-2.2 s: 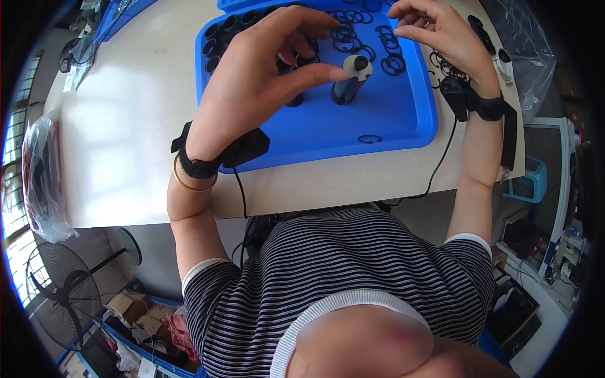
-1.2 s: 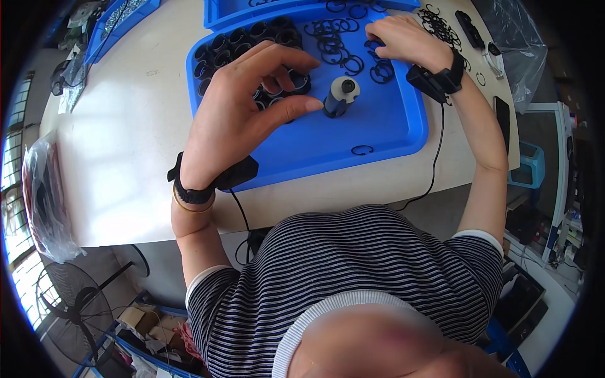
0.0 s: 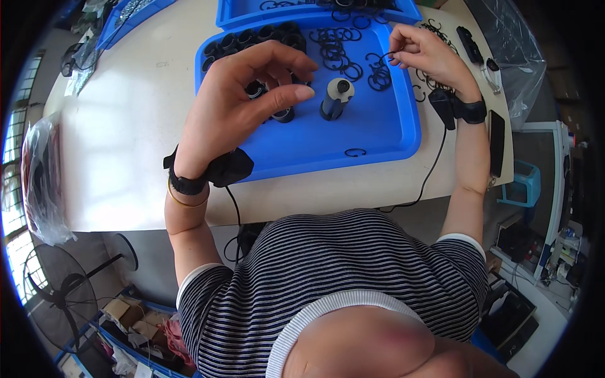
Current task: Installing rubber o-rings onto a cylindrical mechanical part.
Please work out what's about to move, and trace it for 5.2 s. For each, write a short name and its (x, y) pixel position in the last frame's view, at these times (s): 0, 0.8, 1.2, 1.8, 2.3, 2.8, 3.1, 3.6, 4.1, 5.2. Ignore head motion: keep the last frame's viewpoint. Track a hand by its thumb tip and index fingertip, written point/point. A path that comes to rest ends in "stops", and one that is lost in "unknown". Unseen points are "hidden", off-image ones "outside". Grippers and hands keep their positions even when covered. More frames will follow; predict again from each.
black open retaining ring: (389, 61) (378, 42) (355, 53) (377, 40) hidden hidden hidden hidden hidden hidden
black open retaining ring: hidden hidden hidden hidden hidden hidden (356, 74) (365, 68) (351, 71) (343, 66)
left hand: (307, 95)/(307, 66) (302, 69)/(306, 45) (326, 81)/(334, 68) (322, 77)/(326, 60) (323, 92)/(325, 66) (312, 87)/(314, 61) (312, 88)/(313, 60) (313, 86)/(314, 62) (316, 86)/(322, 69) (325, 75)/(326, 69)
right hand: (394, 54)/(394, 51) (392, 41)/(383, 30) (368, 51)/(354, 27) (387, 34)/(379, 19) (462, 49)/(463, 47) (370, 62)/(372, 51) (358, 82)/(364, 62) (367, 63)/(370, 55) (361, 65)/(366, 53) (360, 60)/(354, 50)

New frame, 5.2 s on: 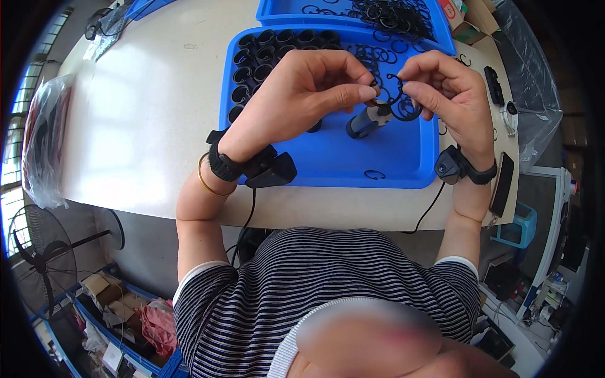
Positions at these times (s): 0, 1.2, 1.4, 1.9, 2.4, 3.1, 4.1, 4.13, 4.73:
black open retaining ring: (387, 90) (387, 92) (388, 93) (379, 110) (377, 112) (376, 112) hidden hidden hidden
black open retaining ring: (406, 104) (420, 116) (420, 121) (434, 112) (426, 115) (423, 117) (418, 118) (417, 117) (395, 117)
left hand: (369, 94)/(369, 88) (366, 114)/(387, 66) (369, 114)/(393, 67) (362, 124)/(391, 77) (361, 123)/(391, 80) (361, 125)/(390, 84) (364, 121)/(382, 86) (365, 120)/(380, 87) (373, 116)/(373, 105)
right hand: (404, 88)/(399, 76) (413, 99)/(410, 90) (408, 101)/(404, 93) (427, 92)/(426, 80) (421, 98)/(418, 89) (417, 101)/(414, 91) (410, 104)/(408, 84) (409, 104)/(406, 82) (392, 106)/(392, 76)

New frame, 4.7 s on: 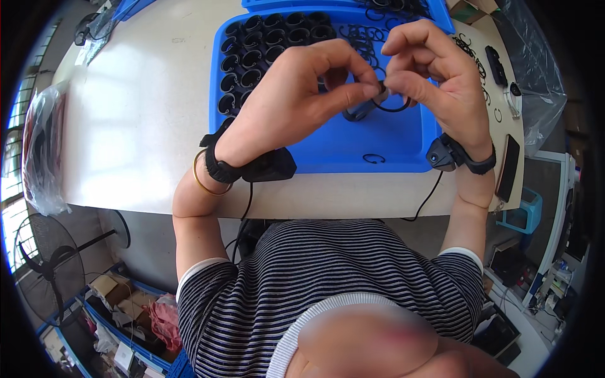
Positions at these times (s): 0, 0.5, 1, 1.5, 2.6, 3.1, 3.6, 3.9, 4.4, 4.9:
black open retaining ring: (392, 95) (398, 67) (383, 77) (375, 73) (371, 91) (371, 91) (370, 91) (370, 91) hidden hidden
left hand: (368, 95)/(367, 84) (366, 86)/(374, 49) (361, 96)/(386, 52) (359, 98)/(374, 53) (360, 112)/(368, 69) (360, 112)/(370, 65) (360, 111)/(368, 74) (362, 113)/(368, 70) (359, 110)/(369, 59) (350, 99)/(361, 49)
right hand: (388, 83)/(386, 52) (405, 62)/(400, 47) (399, 70)/(391, 34) (383, 67)/(378, 28) (398, 75)/(396, 45) (395, 77)/(395, 51) (394, 78)/(393, 52) (394, 77)/(394, 54) (395, 76)/(395, 54) (403, 48)/(406, 37)

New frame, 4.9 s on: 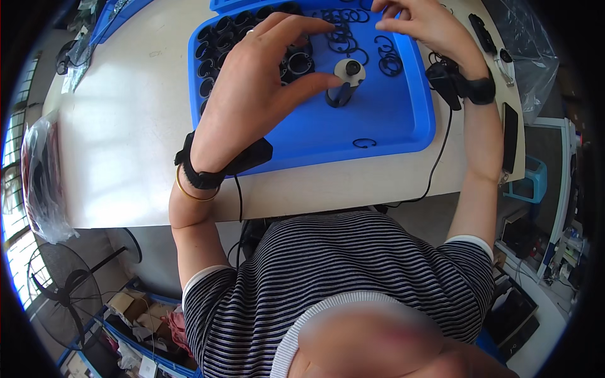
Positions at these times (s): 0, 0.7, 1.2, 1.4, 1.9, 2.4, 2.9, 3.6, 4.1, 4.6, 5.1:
black open retaining ring: hidden (390, 55) (398, 39) (400, 39) (375, 43) (351, 48) (353, 50) (356, 44) (362, 50) (361, 52) (356, 67)
left hand: (328, 84)/(330, 31) (328, 86)/(331, 43) (327, 85)/(330, 44) (325, 84)/(331, 44) (337, 70)/(335, 41) (323, 56)/(319, 51) (324, 56)/(320, 54) (339, 67)/(329, 39) (346, 76)/(343, 25) (343, 80)/(353, 27) (340, 79)/(359, 26)
right hand: (380, 25)/(381, 13) (389, 58)/(387, 38) (398, 38)/(402, 33) (397, 35)/(403, 31) (384, 33)/(383, 25) (382, 21)/(362, 33) (376, 34)/(363, 39) (382, 53)/(384, 44) (397, 36)/(388, 33) (386, 42)/(385, 50) (385, 33)/(385, 24)

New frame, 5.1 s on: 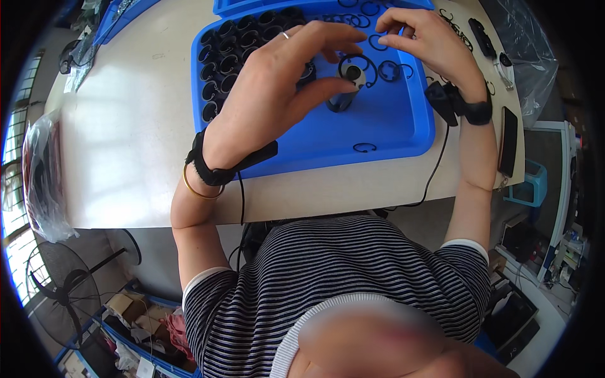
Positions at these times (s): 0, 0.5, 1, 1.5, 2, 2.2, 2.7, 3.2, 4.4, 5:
black open retaining ring: (357, 72) (351, 77) (350, 78) (348, 81) hidden hidden hidden hidden hidden hidden
black open retaining ring: (406, 72) (406, 72) (399, 62) (393, 52) (388, 44) (381, 35) (362, 55) (351, 81) (345, 78) (346, 80)
left hand: (342, 84)/(360, 32) (337, 90)/(362, 48) (336, 92)/(359, 47) (337, 95)/(360, 48) (336, 96)/(355, 49) (335, 96)/(354, 48) (337, 82)/(355, 36) (344, 92)/(360, 48) (340, 97)/(343, 56) (340, 97)/(346, 57)
right hand: (385, 38)/(386, 30) (403, 58)/(404, 48) (409, 56)/(415, 55) (405, 45)/(408, 40) (395, 37)/(384, 26) (389, 27)/(390, 24) (392, 36)/(382, 13) (380, 57)/(366, 20) (377, 71)/(358, 45) (380, 77)/(360, 52)

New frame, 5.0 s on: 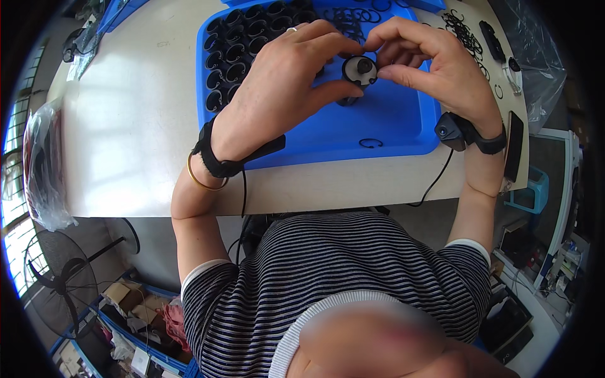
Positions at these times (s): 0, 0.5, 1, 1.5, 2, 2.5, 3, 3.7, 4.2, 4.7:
black open retaining ring: hidden hidden hidden hidden hidden hidden (399, 54) (398, 39) (392, 34) (377, 62)
left hand: (348, 91)/(356, 51) (346, 90)/(365, 26) (350, 95)/(374, 42) (347, 93)/(372, 41) (346, 93)/(375, 31) (369, 77)/(387, 0) (339, 84)/(352, 29) (337, 74)/(347, 33) (336, 52)/(348, 28) (354, 65)/(360, 45)
right hand: (390, 73)/(370, 46) (395, 62)/(385, 32) (396, 41)/(398, 25) (393, 42)/(395, 27) (395, 38)/(396, 25) (389, 46)/(389, 28) (399, 56)/(401, 41) (402, 37)/(408, 31) (405, 30)/(408, 28) (392, 50)/(382, 28)

